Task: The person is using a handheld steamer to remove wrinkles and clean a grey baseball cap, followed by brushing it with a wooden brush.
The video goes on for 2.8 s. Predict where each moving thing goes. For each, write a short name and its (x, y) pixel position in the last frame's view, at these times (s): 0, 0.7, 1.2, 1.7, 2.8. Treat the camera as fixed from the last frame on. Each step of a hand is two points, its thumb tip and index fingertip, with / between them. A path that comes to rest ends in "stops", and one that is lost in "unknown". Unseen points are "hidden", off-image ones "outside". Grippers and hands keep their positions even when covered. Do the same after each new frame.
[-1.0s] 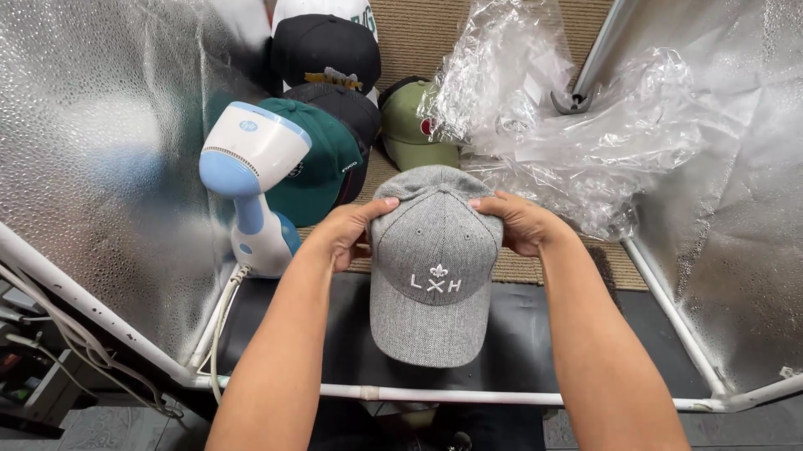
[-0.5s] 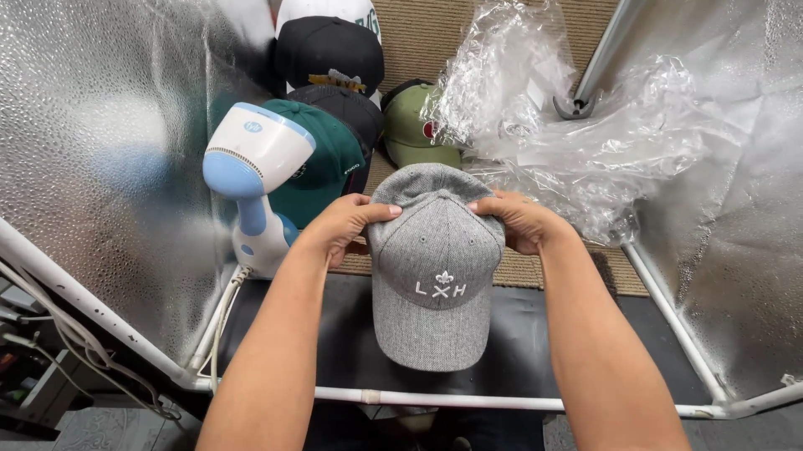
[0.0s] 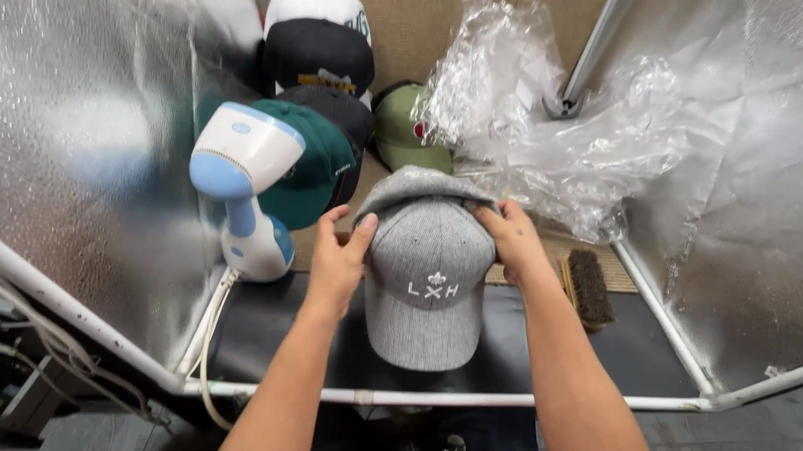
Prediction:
grey LXH baseball cap: (428, 266) (441, 259) (452, 300) (458, 338) (441, 177)
left hand: (372, 215)/(347, 211) (452, 242)/(428, 233) (447, 230)/(402, 201) (387, 277)/(387, 280) (384, 166)/(367, 152)
right hand: (466, 204)/(479, 212) (486, 190)/(483, 189) (539, 192)/(532, 226) (525, 272)/(517, 247) (506, 149)/(487, 161)

